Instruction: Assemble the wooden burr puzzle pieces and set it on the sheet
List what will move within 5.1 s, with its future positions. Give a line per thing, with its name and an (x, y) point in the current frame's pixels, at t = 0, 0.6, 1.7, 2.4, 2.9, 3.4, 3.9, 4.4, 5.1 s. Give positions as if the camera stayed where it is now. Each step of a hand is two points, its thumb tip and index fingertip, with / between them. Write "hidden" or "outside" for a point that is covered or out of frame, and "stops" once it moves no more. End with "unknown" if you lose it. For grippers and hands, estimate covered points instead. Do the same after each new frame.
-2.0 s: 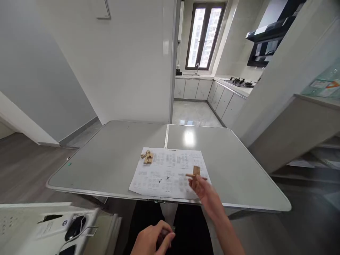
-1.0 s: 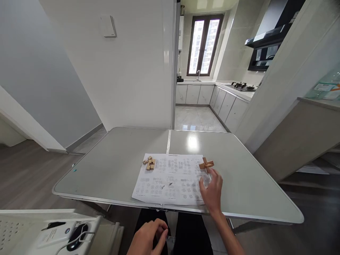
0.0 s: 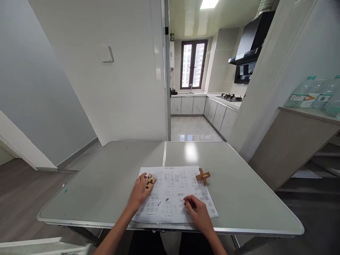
light notched wooden puzzle piece: (149, 178) (171, 199) (170, 204) (173, 213) (168, 208) (169, 208) (160, 202) (162, 214) (170, 235)
light notched wooden puzzle piece: (151, 184) (175, 205) (175, 209) (181, 217) (186, 218) (187, 216) (189, 213) (176, 230) (189, 236)
light notched wooden puzzle piece: (152, 180) (174, 200) (175, 203) (179, 211) (182, 209) stops
left hand: (152, 184)/(148, 175) (173, 210)/(174, 195) (176, 216)/(172, 200) (181, 230)/(177, 202) (177, 213)/(173, 204) (171, 212)/(171, 203) (161, 205)/(163, 203) (166, 222)/(168, 205) outside/(181, 227)
right hand: (186, 201)/(184, 204) (185, 201)/(184, 203) (184, 205)/(184, 200) (186, 201)/(185, 204) (188, 199)/(188, 201) (188, 223)/(193, 206) (188, 219)/(195, 203) (187, 244)/(180, 216) (204, 247)/(187, 230)

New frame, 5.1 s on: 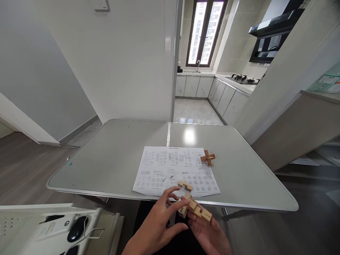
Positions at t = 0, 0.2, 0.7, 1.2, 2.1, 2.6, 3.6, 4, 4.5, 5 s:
light notched wooden puzzle piece: (183, 210) (175, 217) (175, 207) (175, 208) (176, 223) (176, 223) (182, 228) (181, 229) (179, 239) (170, 228)
light notched wooden puzzle piece: (200, 210) (193, 219) (193, 208) (196, 216) (183, 230) (180, 229) (178, 225) (177, 225) (174, 230) (167, 221)
left hand: (185, 225)/(190, 201) (187, 225)/(194, 211) (174, 212)/(177, 206) (173, 210)/(173, 208) (174, 224)/(180, 217) (173, 224)/(177, 215) (186, 249)/(183, 211) (186, 244)/(185, 214) outside/(185, 217) (170, 246)/(169, 209)
right hand: (212, 219)/(193, 203) (206, 224)/(186, 209) (203, 206)/(196, 203) (201, 210)/(193, 199) (192, 225)/(187, 223) (188, 223)/(183, 227) (184, 216)/(182, 222) (182, 216)/(181, 222) (179, 221)/(181, 225) (183, 202)/(182, 199)

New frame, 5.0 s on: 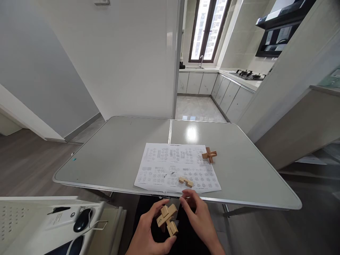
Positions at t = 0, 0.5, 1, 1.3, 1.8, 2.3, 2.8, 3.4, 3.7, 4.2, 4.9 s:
light notched wooden puzzle piece: (169, 222) (171, 218) (172, 214) (176, 218) (174, 213) (176, 216) (173, 214) (175, 221) (176, 224) (178, 233) (211, 174)
light notched wooden puzzle piece: (166, 215) (167, 211) (166, 206) (171, 212) (169, 211) (170, 210) (168, 209) (169, 214) (168, 219) (170, 229) (209, 173)
light notched wooden puzzle piece: (186, 182) (186, 181) (177, 201) (178, 205) (174, 205) (174, 207) (172, 204) (173, 205) (174, 215) (176, 223) (211, 171)
left hand: (169, 238)/(168, 204) (171, 231)/(168, 205) (169, 220)/(166, 199) (171, 220)/(173, 203) (172, 220)/(172, 202) (174, 222)/(173, 205) (170, 220)/(172, 202) (172, 227)/(174, 206) (176, 234)/(174, 209) (175, 242)/(177, 212) (145, 177)/(142, 166)
right hand: (183, 197)/(182, 194) (189, 183)/(188, 183) (183, 200)/(182, 205) (181, 205)/(184, 215) (179, 207)/(180, 214) (181, 205)/(181, 210) (177, 201)/(178, 207) (172, 207)/(174, 215) (179, 207)/(175, 209) (179, 210)/(185, 225) (216, 171)/(215, 175)

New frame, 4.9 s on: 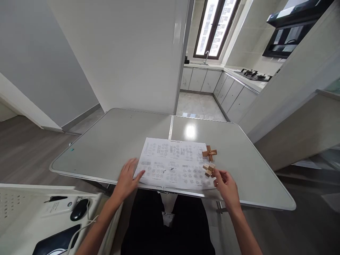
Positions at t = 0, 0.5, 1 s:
light notched wooden puzzle piece: (210, 172) (214, 166) (214, 166)
light notched wooden puzzle piece: (208, 171) (212, 165) (212, 165)
light notched wooden puzzle piece: (210, 169) (214, 163) (214, 163)
left hand: (144, 171)/(140, 160) (141, 166)/(138, 156) (140, 165)/(138, 156)
right hand: (215, 169)/(213, 173) (218, 166)/(220, 169) (202, 171)/(201, 176)

